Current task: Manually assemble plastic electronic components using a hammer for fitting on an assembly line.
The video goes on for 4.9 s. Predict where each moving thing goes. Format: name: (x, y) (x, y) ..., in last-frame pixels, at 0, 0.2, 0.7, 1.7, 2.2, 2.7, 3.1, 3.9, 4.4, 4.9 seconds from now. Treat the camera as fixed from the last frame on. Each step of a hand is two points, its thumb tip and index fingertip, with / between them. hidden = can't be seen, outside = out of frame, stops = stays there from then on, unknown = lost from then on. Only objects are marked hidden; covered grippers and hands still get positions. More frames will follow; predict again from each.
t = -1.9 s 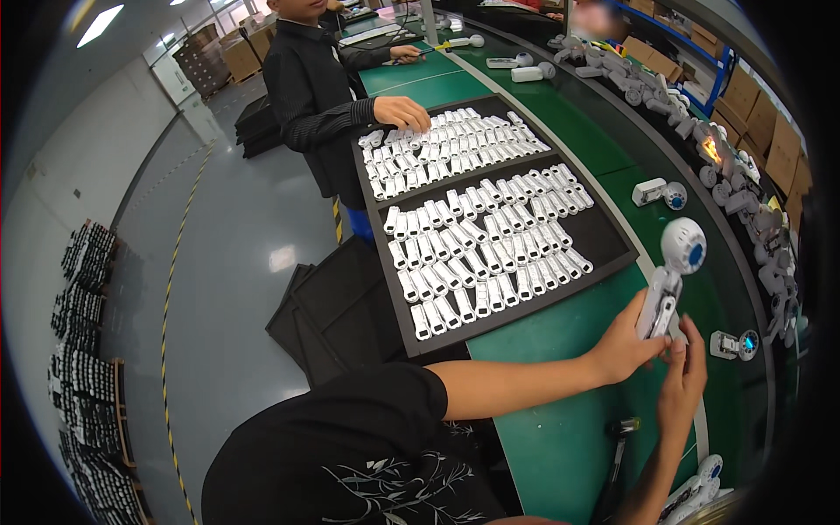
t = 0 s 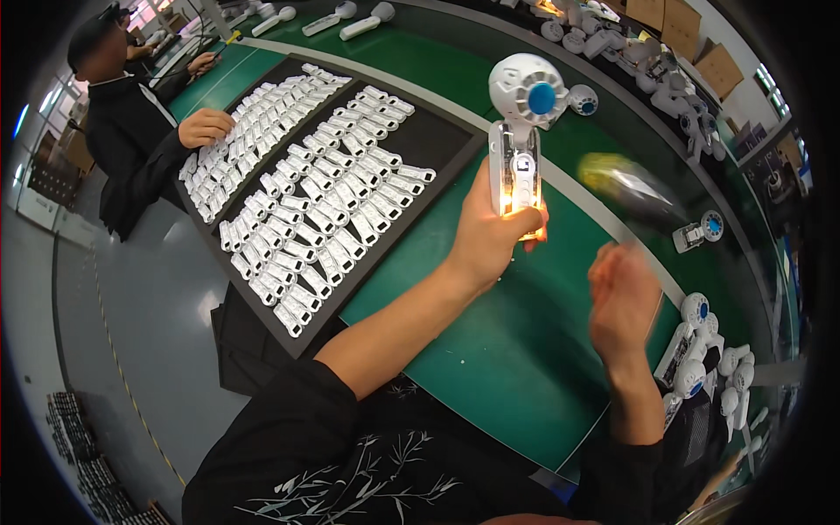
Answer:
mallet with black grip and yellow tip: (630, 230) (571, 236) (562, 229) (549, 266) (542, 283) stops
white handheld fan: (521, 144) (535, 160) (510, 159) (624, 231) (710, 236) (710, 285) stops
white handheld fan: (580, 101) (580, 101) (580, 101) (580, 101) (580, 101) (580, 101) (580, 101) (571, 183) (498, 157) (512, 158)
white plastic cover plate: (524, 181) (524, 190) (501, 167) (554, 250) hidden hidden hidden hidden (425, 175) (411, 174)
left hand: (540, 217)/(530, 176) (540, 219)/(535, 183) (514, 171)/(520, 157) (555, 218)/(569, 246) (568, 248)/(574, 241) outside/(646, 498) outside (593, 259)/(586, 212) (551, 249)/(562, 191) (559, 253)/(570, 192)
right hand: (595, 245)/(585, 277) (574, 245)/(570, 279) (560, 235)/(567, 260) (602, 204)/(578, 199) (653, 209)/(685, 216) (649, 212)/(670, 203) (656, 206)/(670, 204) (571, 114)/(585, 106) (448, 127)/(439, 130) (430, 170)/(435, 167)

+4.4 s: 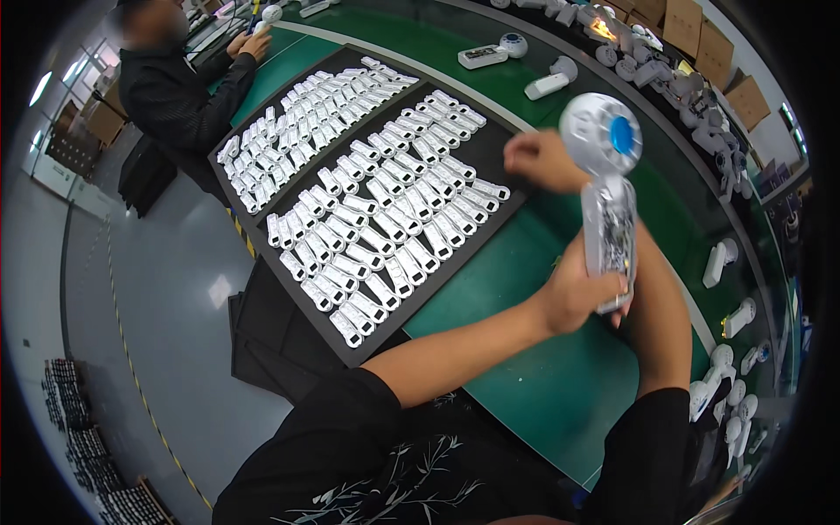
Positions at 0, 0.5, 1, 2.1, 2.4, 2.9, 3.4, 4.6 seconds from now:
mallet with black grip and yellow tip: (592, 305) (592, 305) (592, 305) (592, 305) (590, 280) (617, 233) (678, 272) (695, 314)
white handheld fan: (606, 197) (633, 200) (555, 148) (558, 143) (506, 129) (561, 147) (571, 150) (560, 141)
white plastic cover plate: (491, 189) (477, 186) (647, 176) (589, 203) (542, 169) (585, 197) (591, 198) (570, 181)
left hand: (623, 281)/(630, 225) (641, 290)/(639, 227) (621, 237)/(593, 184) (594, 223)/(567, 174) (559, 176)/(532, 148) (593, 215)/(576, 167) (596, 221)/(587, 177) (515, 143)/(570, 168)
right hand: (520, 144)/(508, 145) (491, 182)/(494, 180) (673, 185)/(651, 166) (632, 225)/(633, 232) (578, 281)/(582, 270) (631, 249)/(626, 244) (663, 276)/(653, 267) (588, 246)/(589, 274)

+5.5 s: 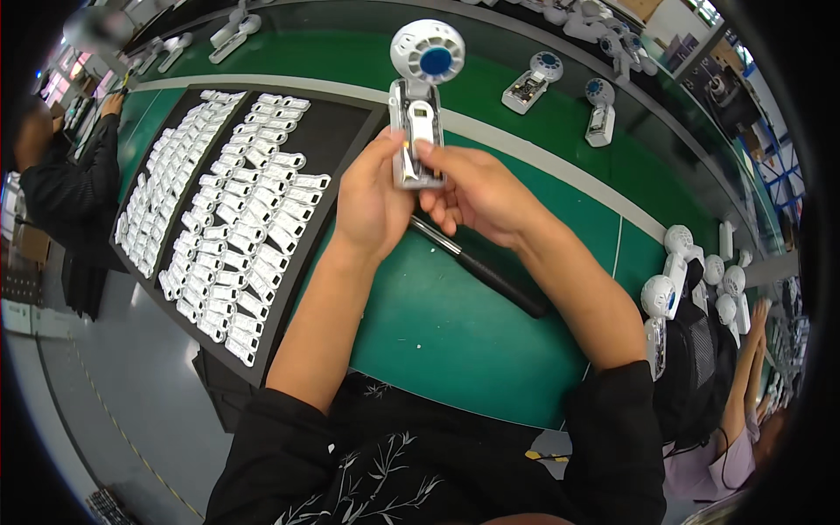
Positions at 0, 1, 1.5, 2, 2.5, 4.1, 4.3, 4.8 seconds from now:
white handheld fan: (420, 105) (710, 208) stops
white handheld fan: (532, 81) (490, 92) (465, 113) (421, 110) (488, 148) (413, 114) (421, 103) (421, 105)
white plastic cover plate: hidden hidden hidden hidden hidden (425, 106) (502, 141) (447, 153)
left hand: (398, 133)/(425, 125) (366, 117)/(397, 113) (490, 186)/(485, 152) (510, 183)/(537, 193) (667, 336)/(674, 344) (435, 174)/(418, 136) (468, 180)/(436, 122) (465, 175)/(438, 124)
right hand: (424, 146)/(416, 184) (413, 131)/(435, 80) (292, 117)/(267, 106) (289, 158)/(296, 158) (306, 142)/(310, 120) (428, 91)/(418, 65) (505, 136)/(505, 102) (455, 175)/(467, 151)

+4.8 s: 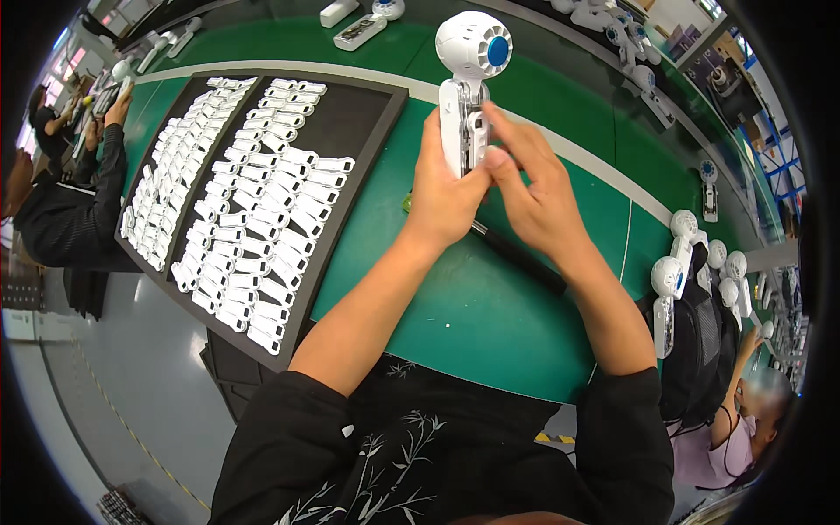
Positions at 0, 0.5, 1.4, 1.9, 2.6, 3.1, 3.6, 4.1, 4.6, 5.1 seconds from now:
mallet with black grip and yellow tip: (499, 244) (538, 171) (538, 186) (505, 243) stops
white handheld fan: (467, 92) (382, 82) (455, 109) (458, 122) (670, 177) stops
white handheld fan: (367, 24) (367, 24) (367, 24) (367, 24) (367, 24) (382, 96) (422, 77) (381, 83) (292, 93) (423, 66)
white plastic cover plate: (478, 138) (411, 112) (464, 127) (466, 152) hidden hidden hidden hidden hidden hidden
white plastic cover plate: (333, 164) (333, 164) (333, 164) (333, 164) (333, 164) (333, 164) (333, 164) (333, 164) (363, 105) (479, 134)
left hand: (496, 160)/(468, 110) (441, 132)/(416, 102) (488, 157)/(477, 123) (446, 122)/(482, 137) (461, 124)/(481, 136) (432, 106)/(437, 116) (421, 110)/(435, 120) (478, 128)/(431, 88) (428, 111)/(353, 90) (470, 145)/(415, 77)
right hand: (488, 159)/(497, 136) (531, 170)/(537, 183) (562, 193)/(554, 230) (513, 192)/(516, 214) (476, 67)/(499, 59) (483, 71)/(481, 68) (437, 63)/(441, 62) (371, 144)/(370, 128) (399, 105)/(400, 97) (515, 108)/(496, 116)

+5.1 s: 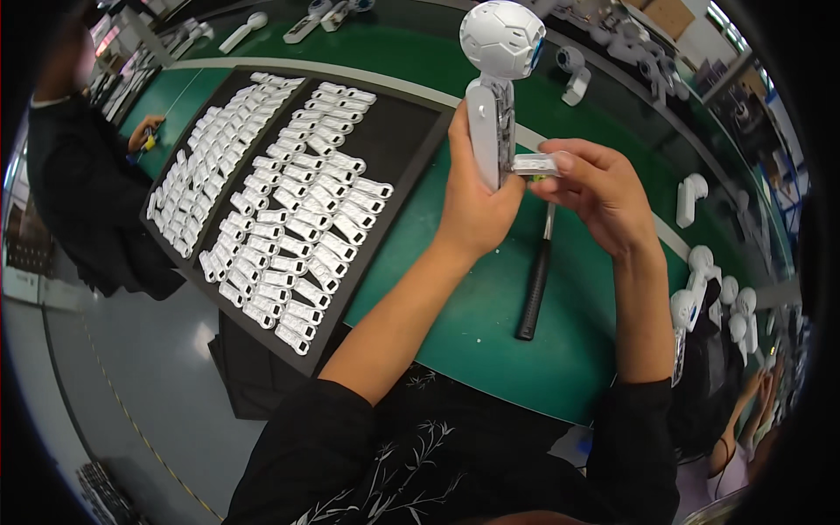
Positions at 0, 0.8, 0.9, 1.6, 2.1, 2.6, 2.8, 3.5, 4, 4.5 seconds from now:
mallet with black grip and yellow tip: (541, 256) (545, 255) (587, 227) (696, 298) (593, 219) (575, 242) (568, 249) stops
white handheld fan: (495, 94) (534, 122) (530, 124) (565, 148) (532, 146) (533, 156) (578, 106) (688, 198) stops
white handheld fan: (307, 21) (307, 21) (307, 21) (307, 21) (307, 21) (307, 21) (307, 21) (422, 29) (482, 124) (531, 119)
white plastic cover plate: (537, 164) (513, 150) (506, 147) (537, 164) (515, 169) (542, 169) hidden hidden hidden hidden
left hand: (517, 171)/(470, 100) (526, 168)/(508, 135) (524, 164)/(506, 139) (546, 195)/(535, 160) (513, 151)/(526, 159) (517, 161)/(536, 162) (508, 151)/(520, 145) (433, 157)/(440, 141) (464, 126)/(458, 123) (541, 196)/(526, 149)
right hand: (565, 141)/(544, 146) (550, 218)/(565, 215) (571, 208)/(581, 205) (600, 265)/(595, 252) (588, 204)/(585, 229) (552, 170)/(538, 196) (581, 122)/(585, 127) (373, 54)/(394, 35) (516, 71)/(510, 59) (377, 195)/(381, 176)

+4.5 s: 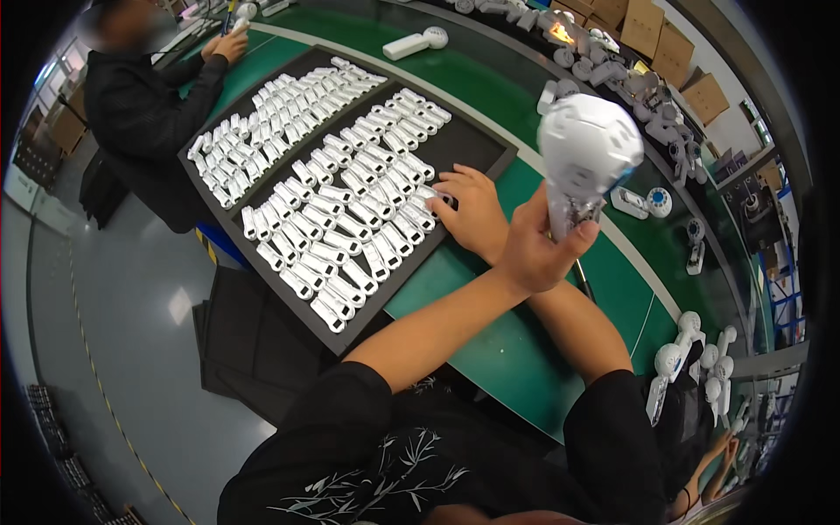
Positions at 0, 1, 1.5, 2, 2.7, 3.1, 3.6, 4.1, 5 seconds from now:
mallet with black grip and yellow tip: (583, 282) (583, 282) (581, 282) (605, 249) (635, 249) (566, 313) stops
white handheld fan: (580, 171) (671, 210) (675, 207) (652, 191) (615, 187) (601, 192) (594, 128) (596, 141) hidden
white handheld fan: (415, 43) (415, 43) (415, 43) (415, 43) (415, 43) (415, 43) (415, 43) (524, 96) (611, 188)
white plastic cover plate: (438, 197) (619, 238) (586, 200) (587, 200) (573, 197) (571, 209) hidden hidden hidden
white plastic cover plate: hidden (424, 204) (424, 204) (424, 204) (424, 204) (424, 204) (424, 204) (424, 204) (450, 177)
left hand: (592, 228)/(584, 192) (587, 248)/(582, 197) (572, 217)/(564, 182) (578, 218)/(572, 177) (571, 198)/(568, 186) (551, 180)/(571, 196) (535, 177)/(528, 175) (526, 170)/(497, 165) (602, 260)/(599, 182)
right hand: (432, 201)/(439, 185) (593, 234)/(595, 237) (566, 254)/(578, 256) (621, 241)/(608, 251) (622, 232)/(610, 252) (572, 232)/(562, 252) (573, 132)/(585, 137) (509, 96)/(520, 101) (469, 182)/(467, 177)

